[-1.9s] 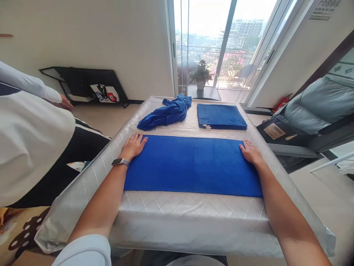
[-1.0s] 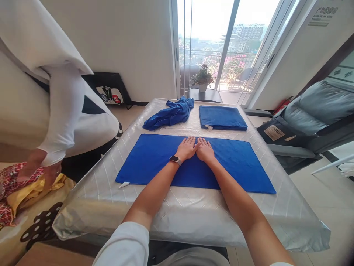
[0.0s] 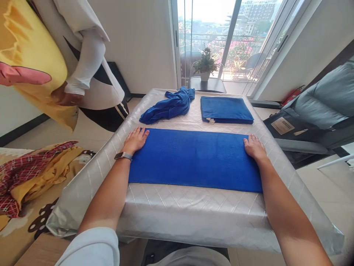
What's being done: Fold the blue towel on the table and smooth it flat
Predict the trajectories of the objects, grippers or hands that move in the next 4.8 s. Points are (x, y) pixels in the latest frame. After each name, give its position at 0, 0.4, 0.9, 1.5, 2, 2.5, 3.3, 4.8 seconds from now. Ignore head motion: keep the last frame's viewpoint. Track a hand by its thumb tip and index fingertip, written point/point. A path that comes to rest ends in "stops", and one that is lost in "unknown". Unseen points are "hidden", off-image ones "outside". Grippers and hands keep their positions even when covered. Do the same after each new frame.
left hand: (147, 132)/(143, 128) (163, 134)/(161, 127) (198, 155)/(195, 144) (140, 157)/(133, 147) unknown
right hand: (245, 139)/(250, 135) (228, 139)/(230, 131) (196, 154)/(200, 144) (251, 162)/(255, 153) (262, 166)/(265, 156) (195, 174)/(196, 158) (260, 173)/(264, 162) (203, 154)/(209, 143)

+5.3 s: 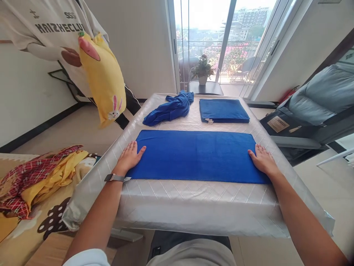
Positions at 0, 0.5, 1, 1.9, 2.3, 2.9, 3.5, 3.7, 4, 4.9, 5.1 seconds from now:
left hand: (144, 147)/(135, 142) (144, 146)/(134, 141) (199, 141)/(196, 134) (152, 133)/(147, 129) (152, 132)/(145, 129) (157, 131)/(153, 126) (199, 138)/(198, 132) (199, 138)/(197, 132) (188, 136)/(186, 131) (149, 132)/(144, 128) (165, 131)/(164, 126)
right hand: (250, 150)/(256, 145) (249, 150)/(254, 143) (198, 140)/(197, 134) (241, 138)/(247, 134) (241, 138)/(247, 134) (240, 138)/(243, 132) (196, 140)/(196, 133) (196, 140)/(197, 133) (212, 139)/(214, 132) (242, 138)/(245, 133) (230, 136)/(230, 131)

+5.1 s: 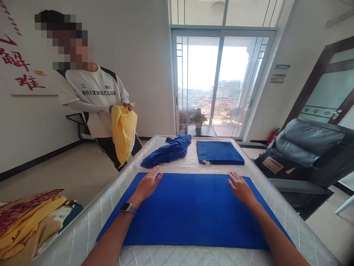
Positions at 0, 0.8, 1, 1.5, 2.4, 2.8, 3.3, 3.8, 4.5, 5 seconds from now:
left hand: (162, 175)/(161, 168) (195, 183)/(191, 175) (184, 181)/(180, 173) (146, 176)/(141, 171) (182, 181)/(182, 173) (196, 183)/(194, 176) (175, 180)/(172, 173) (147, 176)/(142, 171) (183, 180)/(180, 173) (195, 184)/(191, 176)
right hand: (228, 180)/(227, 173) (193, 185)/(196, 176) (206, 182)/(208, 174) (239, 180)/(244, 175) (216, 181)/(214, 172) (193, 185)/(193, 176) unknown

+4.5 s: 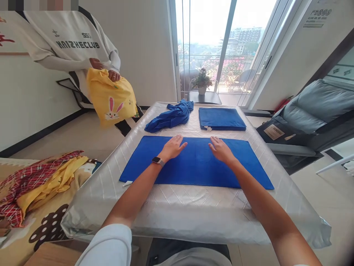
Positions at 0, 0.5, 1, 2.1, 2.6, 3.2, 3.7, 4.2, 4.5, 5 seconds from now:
left hand: (185, 143)/(182, 137) (196, 146)/(193, 140) (164, 140)/(160, 136) (198, 154)/(196, 145) (197, 156)/(194, 146) (147, 158)/(143, 150) (152, 156)/(148, 147) (195, 171)/(194, 158) (194, 172)/(192, 158) (139, 177)/(134, 164)
right hand: (209, 145)/(210, 138) (195, 147)/(197, 141) (236, 144)/(240, 140) (196, 152)/(197, 143) (196, 154)/(200, 146) (247, 159)/(251, 153) (245, 157)/(245, 149) (194, 168)/(195, 157) (195, 168)/(197, 157) (254, 175)/(255, 164)

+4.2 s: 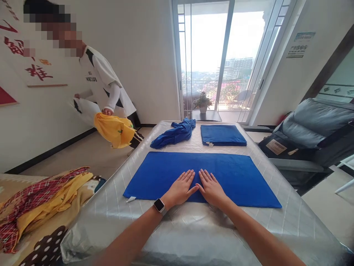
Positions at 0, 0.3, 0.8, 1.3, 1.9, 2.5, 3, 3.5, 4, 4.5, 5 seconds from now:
left hand: (198, 186)/(196, 172) (197, 187)/(195, 172) (142, 192)/(138, 179) (144, 197)/(140, 185) (201, 176)/(198, 165) (184, 172)/(179, 162) (148, 170)/(141, 164) (155, 163)/(147, 158) (200, 159)/(198, 154) (184, 158)/(182, 152) (157, 155)/(152, 152)
right hand: (197, 182)/(198, 171) (198, 183)/(200, 171) (259, 190)/(259, 178) (251, 184)/(250, 173) (197, 173)/(200, 164) (208, 171)/(211, 162) (249, 173)/(253, 166) (250, 169)/(252, 162) (198, 160)/(199, 153) (214, 160)/(215, 154) (242, 158)/(245, 154)

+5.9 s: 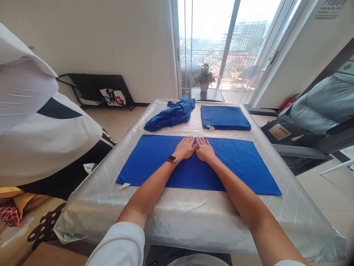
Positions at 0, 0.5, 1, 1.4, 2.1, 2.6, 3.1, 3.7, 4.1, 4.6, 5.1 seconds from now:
left hand: (198, 144)/(195, 138) (177, 141)/(173, 135) (153, 137)/(147, 134) (151, 137)/(147, 133) (200, 145)/(197, 139) (178, 141)/(174, 135) (152, 139)/(147, 134) (186, 143)/(183, 137) (200, 148)/(197, 141) (174, 140)/(169, 135) (153, 138)/(147, 135)
right hand: (195, 145)/(195, 138) (222, 145)/(224, 139) (245, 146)/(250, 141) (246, 146)/(250, 141) (195, 145)/(197, 138) (222, 143)/(226, 138) (246, 145)/(251, 141) (221, 141)/(221, 134) (197, 148)/(199, 141) (219, 144)/(223, 138) (247, 145)/(250, 141)

